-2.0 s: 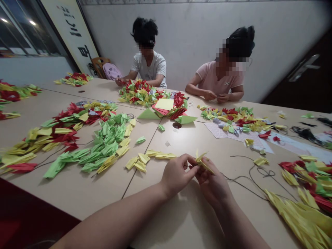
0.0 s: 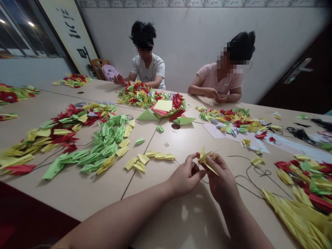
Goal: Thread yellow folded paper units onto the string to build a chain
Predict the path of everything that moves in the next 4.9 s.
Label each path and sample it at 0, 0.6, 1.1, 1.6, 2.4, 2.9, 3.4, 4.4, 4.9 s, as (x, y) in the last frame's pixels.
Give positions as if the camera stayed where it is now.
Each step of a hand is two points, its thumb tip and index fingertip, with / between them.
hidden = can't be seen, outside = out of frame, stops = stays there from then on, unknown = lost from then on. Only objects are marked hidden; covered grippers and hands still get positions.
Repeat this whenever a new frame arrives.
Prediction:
yellow folded paper unit: (205, 160) (206, 161) (204, 162) (203, 161) (200, 161) (199, 162) (198, 162) (196, 162) (194, 163)
dark string with needle: (206, 180) (206, 177) (206, 178) (205, 178) (204, 179) (204, 179) (203, 179) (210, 176) (213, 175)
left hand: (204, 170)/(200, 156) (197, 161)/(202, 167) (197, 163)/(199, 168) (196, 163)/(196, 167) (203, 173)/(193, 155) (200, 169)/(196, 159) (200, 169)/(194, 158) (197, 171)/(192, 160) (195, 170)/(191, 161)
right hand: (208, 157)/(209, 159) (207, 157)/(208, 161) (206, 157)/(206, 161) (204, 158)/(204, 160) (203, 158)/(204, 160) (202, 158)/(202, 161) (204, 157)/(204, 161) (218, 153)/(219, 157) (235, 153)/(239, 156)

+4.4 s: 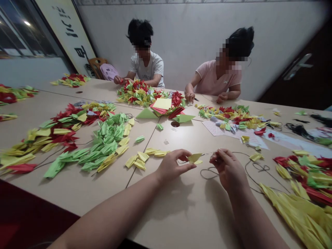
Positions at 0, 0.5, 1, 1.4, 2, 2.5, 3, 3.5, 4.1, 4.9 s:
yellow folded paper unit: (195, 158) (194, 159) (195, 164) (194, 164) (191, 166) (202, 165) stops
chain of yellow paper units: (147, 154) (147, 154) (147, 154) (147, 154) (147, 154) (160, 159) (161, 160) (164, 161) (155, 159) (155, 159)
left hand: (197, 167)/(192, 157) (195, 166)/(190, 158) (192, 170)/(193, 161) (192, 167)/(193, 160) (187, 171)/(190, 157) (138, 173)/(138, 155) (136, 161)/(139, 156) (139, 161)/(141, 154) (178, 178)/(173, 156) (199, 184)/(191, 160)
right hand: (217, 149)/(218, 153) (234, 149)/(238, 152) unknown

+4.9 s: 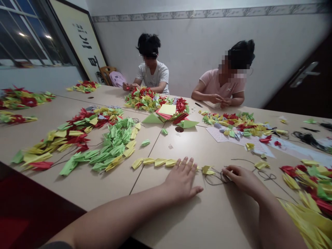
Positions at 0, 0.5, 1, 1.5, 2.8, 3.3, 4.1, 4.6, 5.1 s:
yellow folded paper unit: hidden hidden (64, 149) (52, 129) (205, 163) (199, 165) stops
dark string with needle: (215, 178) (217, 180) (217, 180) (217, 180) (209, 179) stops
left hand: (203, 189)/(196, 165) (147, 162)/(146, 147) (70, 149)/(63, 151) (62, 134)/(60, 132) (204, 170)/(193, 163) (196, 162)/(193, 165) (195, 161)/(193, 163) stops

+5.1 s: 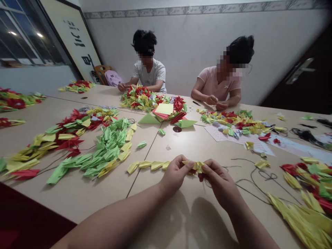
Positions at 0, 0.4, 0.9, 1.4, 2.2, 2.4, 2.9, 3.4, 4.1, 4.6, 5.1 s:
yellow folded paper unit: hidden hidden hidden hidden (209, 172) (203, 171) (168, 167) (166, 167) (163, 169) stops
yellow folded paper unit: (197, 166) (197, 166) (196, 164) (198, 166) (243, 148) (238, 150) (228, 152) (222, 155) (217, 158) (206, 162) (207, 161)
chain of yellow paper units: (155, 165) (155, 165) (155, 165) (155, 165) (161, 165) (157, 165) (133, 164) (147, 157) stops
dark string with needle: (209, 183) (209, 183) (209, 183) (209, 183) (223, 176) (220, 177) (217, 179) (216, 180) (215, 182) (199, 170) (210, 182)
left hand: (195, 162)/(189, 167) (193, 161)/(189, 167) (194, 160)/(187, 166) (194, 160)/(187, 165) (214, 179)/(211, 168) (204, 173)/(203, 169) (167, 170)/(171, 165) (198, 171)/(198, 164) (194, 167)/(192, 164) (196, 173)/(194, 177) (199, 177)/(199, 174)
right hand: (203, 165)/(203, 172) (203, 164)/(204, 172) (203, 164)/(203, 172) (200, 168)/(201, 173) (244, 154)/(244, 157) (240, 155)/(240, 158) (231, 156)/(230, 160) (225, 158)/(223, 161) (219, 161)/(217, 163) (207, 164)/(207, 168) (208, 163)/(210, 168)

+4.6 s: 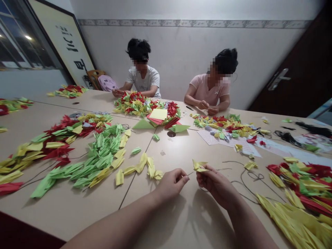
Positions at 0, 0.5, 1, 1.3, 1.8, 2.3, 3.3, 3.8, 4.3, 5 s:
yellow folded paper unit: (199, 167) (200, 165) (190, 174) (187, 169) (187, 166) (194, 167) (183, 155) (184, 156) (184, 156) (186, 159)
dark string with needle: (193, 174) (203, 186) (207, 184) (209, 183) (209, 183) (211, 184) (206, 185) stops
left hand: (190, 178)/(188, 182) (193, 182)/(193, 179) (188, 174)/(185, 181) (183, 167)/(181, 174) (185, 164)/(183, 171) (190, 164)/(189, 167) (186, 159)/(185, 157) (188, 159)/(186, 157) stops
right hand: (200, 168)/(201, 172) (201, 167)/(203, 172) (196, 172)/(199, 180) (220, 168)/(219, 166) (224, 167)/(222, 168) (218, 163)/(217, 164) (210, 163)/(212, 166) (206, 163)/(209, 166) (206, 164)/(208, 166) (201, 165)/(203, 168)

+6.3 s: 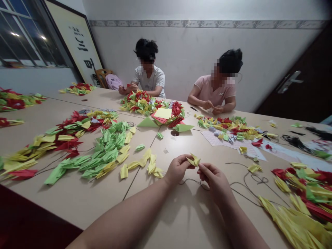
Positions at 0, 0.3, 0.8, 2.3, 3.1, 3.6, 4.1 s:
dark string with needle: (204, 185) (203, 184) (201, 184) (198, 182) (198, 182) (197, 181) (204, 184)
left hand: (193, 161)/(195, 160) (192, 156)/(196, 160) (191, 155)/(194, 157) (194, 158)/(198, 160) stops

